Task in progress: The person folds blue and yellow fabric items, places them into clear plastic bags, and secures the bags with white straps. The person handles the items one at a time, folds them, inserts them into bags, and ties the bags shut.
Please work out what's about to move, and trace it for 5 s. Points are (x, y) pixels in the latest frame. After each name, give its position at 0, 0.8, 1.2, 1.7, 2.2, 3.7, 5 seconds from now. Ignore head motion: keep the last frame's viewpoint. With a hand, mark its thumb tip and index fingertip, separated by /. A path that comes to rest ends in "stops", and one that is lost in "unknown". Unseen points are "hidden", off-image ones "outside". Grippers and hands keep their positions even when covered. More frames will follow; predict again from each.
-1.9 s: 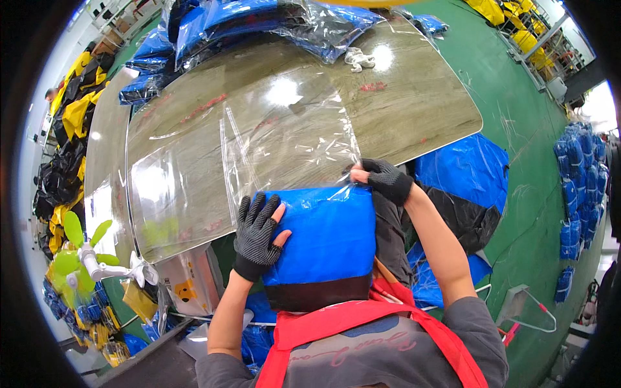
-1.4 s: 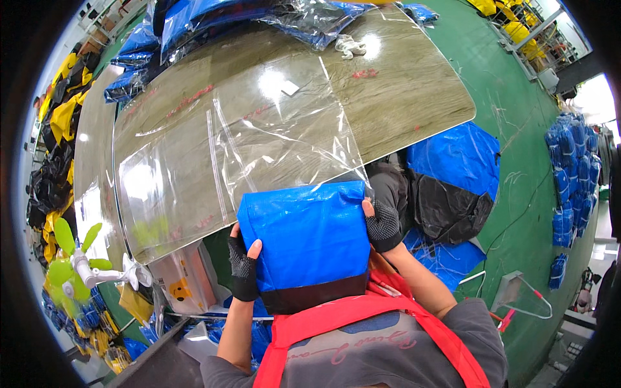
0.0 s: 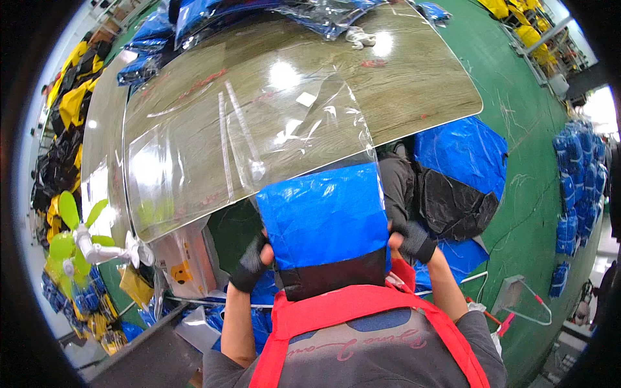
blue and black fabric bag: (325, 231) (323, 223) (349, 167) (387, 173) (393, 215) (348, 219) (340, 209)
clear plastic bag: (306, 145) (310, 188) (329, 147) (379, 176) (394, 212) (348, 196) (340, 183)
left hand: (282, 242)/(281, 220) (292, 241)/(286, 214) (345, 267)/(338, 240) (336, 207)/(307, 116) (133, 207)/(197, 151) (308, 158)/(308, 157) (280, 105)/(294, 110)
right hand: (390, 231)/(379, 213) (363, 213)/(358, 190) (455, 212)/(456, 184) (513, 157)/(525, 111) (516, 168)/(498, 154) (393, 133)/(391, 137) (348, 52)/(351, 54)

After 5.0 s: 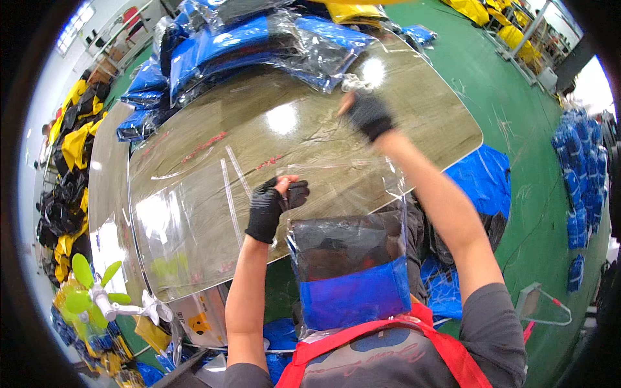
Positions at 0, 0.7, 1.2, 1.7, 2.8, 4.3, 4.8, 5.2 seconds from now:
clear plastic bag: (349, 247) (348, 250) (350, 247) (362, 264) hidden hidden hidden hidden
blue and black fabric bag: (480, 194) (480, 194) (480, 194) (480, 194) (488, 193) (324, 166) (320, 217) (329, 218)
left hand: (282, 178)/(296, 178) (281, 176)/(293, 179) (265, 181)/(277, 180) (269, 226)/(283, 210) (270, 130)/(274, 130) (346, 179)/(347, 149) (202, 253)/(197, 233) (289, 211)/(284, 170)
right hand: (342, 108)/(345, 109) (336, 115)/(341, 111) (395, 157)/(381, 158) (418, 215)/(410, 199) (502, 170)/(495, 170) (362, 42)/(353, 26) (419, 197)/(397, 191) (413, 225)/(400, 175)

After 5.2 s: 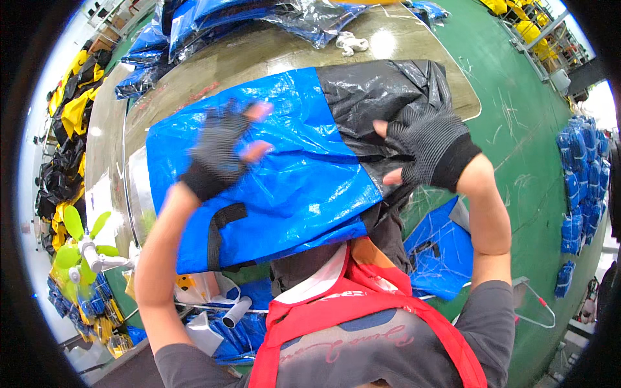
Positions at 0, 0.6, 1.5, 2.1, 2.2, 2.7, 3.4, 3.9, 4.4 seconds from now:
blue and black fabric bag: (306, 160) (315, 149) (305, 144) (326, 137) (324, 136) (335, 136) (267, 155) (284, 146) (332, 130)
left hand: (265, 150)/(263, 110) (335, 187)/(354, 171) (203, 229)/(179, 208) (343, 136)/(337, 110) (376, 133)/(371, 103) (394, 140)/(382, 103) (189, 184)/(164, 180) (195, 172)/(198, 152) (373, 106)/(362, 80)
right hand: (394, 176)/(384, 122) (361, 174)/(354, 161) (364, 105)/(363, 100) (364, 105)/(372, 95) (369, 105)/(379, 95) (443, 136)/(446, 130) (313, 178)/(306, 131) (279, 146)/(272, 116) (306, 158)/(297, 143)

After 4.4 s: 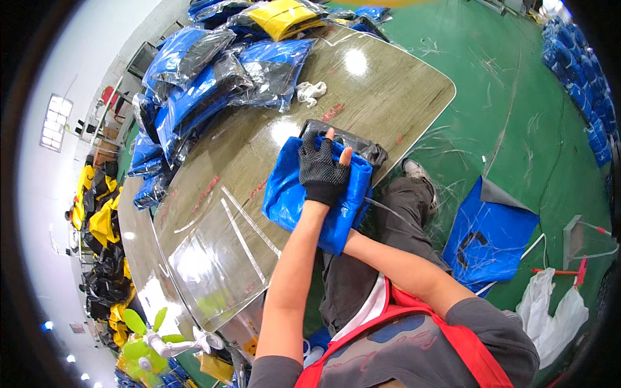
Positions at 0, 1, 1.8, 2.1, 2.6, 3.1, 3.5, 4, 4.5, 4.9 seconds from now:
blue and black fabric bag: (322, 186) (339, 204) (358, 183) (356, 195) (380, 183) (358, 209) (355, 218) (351, 219) (323, 273) (323, 280)
clear plastic bag: hidden hidden hidden hidden (220, 263) (247, 239) (249, 240) (250, 240) (254, 228) (260, 222)
left hand: (348, 148)/(329, 129) (331, 170)/(331, 147) (370, 155)/(370, 136) (298, 106)/(291, 92) (247, 246)/(231, 235) (285, 232)/(277, 216) (282, 232)/(272, 214) (279, 228)/(275, 217) (293, 261)/(285, 242) (291, 274)/(275, 256)
right hand: (314, 217)/(303, 206) (382, 192)/(369, 178) (390, 180)/(384, 176) (395, 192)/(388, 176) (421, 184)/(415, 173) (399, 197)/(390, 183) (387, 200)/(379, 185) (382, 198)/(377, 189) (357, 264)/(353, 253) (320, 201)/(327, 202)

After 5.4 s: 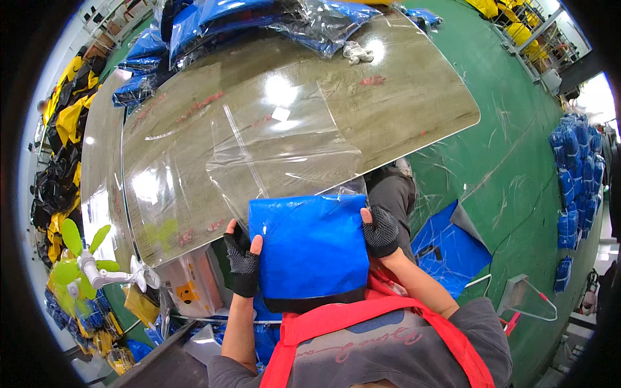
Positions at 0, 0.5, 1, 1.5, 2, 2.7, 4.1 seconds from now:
blue and black fabric bag: (310, 252) (310, 251) (314, 256) (322, 271) (329, 257) (358, 250) (363, 152)
clear plastic bag: (283, 155) (297, 147) (295, 160) (312, 224) (306, 171) (352, 251) (332, 104)
left hand: (258, 236)/(235, 219) (259, 242)/(261, 224) (266, 274)/(269, 253) (301, 307)/(293, 276) (274, 249)/(282, 236) (361, 278)/(358, 225) (337, 216)/(320, 181)
right hand: (358, 211)/(363, 218) (368, 206)/(367, 212) (373, 254)/(371, 253) (371, 302)/(369, 260) (380, 232)/(362, 214) (392, 260)/(392, 232) (439, 191)/(428, 166)

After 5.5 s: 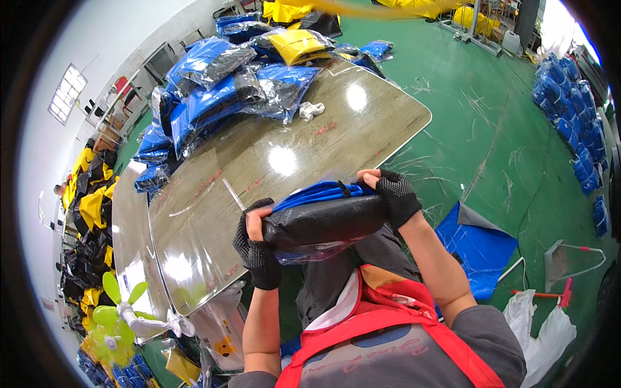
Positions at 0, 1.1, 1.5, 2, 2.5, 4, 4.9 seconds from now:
blue and black fabric bag: (325, 218) (312, 238) (318, 238) (321, 222) (311, 223) (311, 238) (314, 230)
clear plastic bag: (323, 223) (312, 233) (314, 226) (320, 217) (310, 217) (304, 216) (310, 213)
left hand: (254, 216)/(268, 210) (200, 231)/(222, 222) (196, 233)/(221, 222) (268, 258)/(262, 225) (233, 239)/(242, 239) (240, 175)/(251, 171) (257, 168)/(262, 166)
right hand: (367, 177)/(359, 174) (389, 192)/(382, 185) (393, 158)/(383, 170) (395, 147)/(363, 144) (383, 162)/(368, 166) (267, 135)/(269, 136) (262, 161)/(263, 158)

